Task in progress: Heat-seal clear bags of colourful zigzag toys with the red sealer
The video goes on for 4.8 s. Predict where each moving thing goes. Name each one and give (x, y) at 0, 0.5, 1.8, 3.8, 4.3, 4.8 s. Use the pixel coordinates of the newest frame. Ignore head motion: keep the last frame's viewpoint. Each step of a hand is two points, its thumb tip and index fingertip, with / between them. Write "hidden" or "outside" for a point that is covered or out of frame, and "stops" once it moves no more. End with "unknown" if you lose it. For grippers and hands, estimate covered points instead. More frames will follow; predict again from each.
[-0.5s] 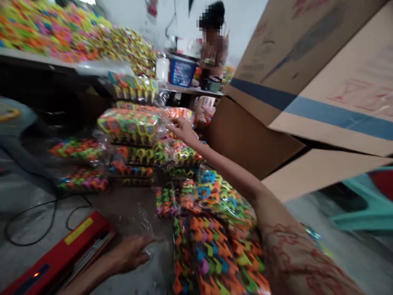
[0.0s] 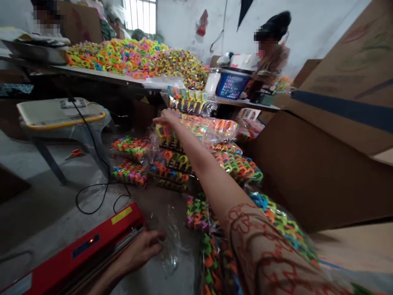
clear bag of orange, yellow and green zigzag toys: (172, 134) hidden outside hidden hidden outside

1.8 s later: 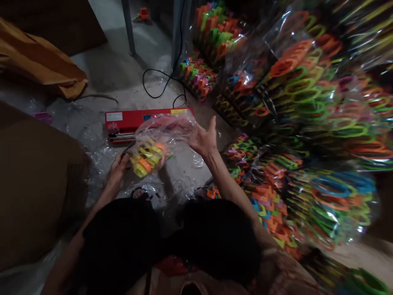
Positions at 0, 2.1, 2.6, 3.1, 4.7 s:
clear bag of orange, yellow and green zigzag toys: (149, 156) hidden hidden (156, 162) (133, 158)

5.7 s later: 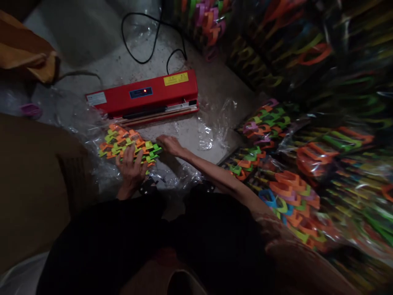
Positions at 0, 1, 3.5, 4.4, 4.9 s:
clear bag of orange, yellow and green zigzag toys: (128, 147) (130, 146) (129, 149) (127, 152) (124, 158)
left hand: (146, 160)/(141, 150) (157, 159)/(154, 147) unknown

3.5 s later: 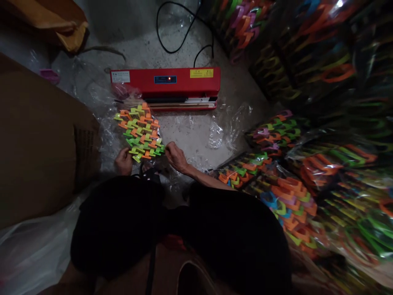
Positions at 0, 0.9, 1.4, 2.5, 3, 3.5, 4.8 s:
clear bag of orange, yellow and green zigzag toys: (141, 132) (137, 135) (140, 137) (179, 126) (175, 152) (176, 145) (170, 140)
right hand: (166, 152)/(164, 153) (161, 160)/(157, 161) (161, 131)/(156, 130) (172, 156)/(175, 171) (193, 110)/(198, 109) (177, 111)/(183, 115) (193, 95)/(191, 107)

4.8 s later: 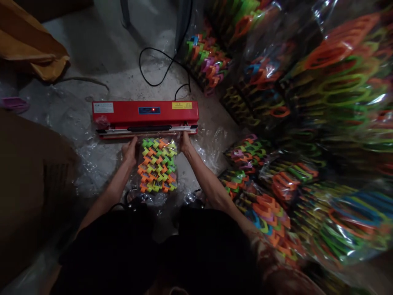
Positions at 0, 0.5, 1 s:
right hand: (178, 124)/(177, 133) (174, 132)/(174, 132) (163, 132)/(164, 134)

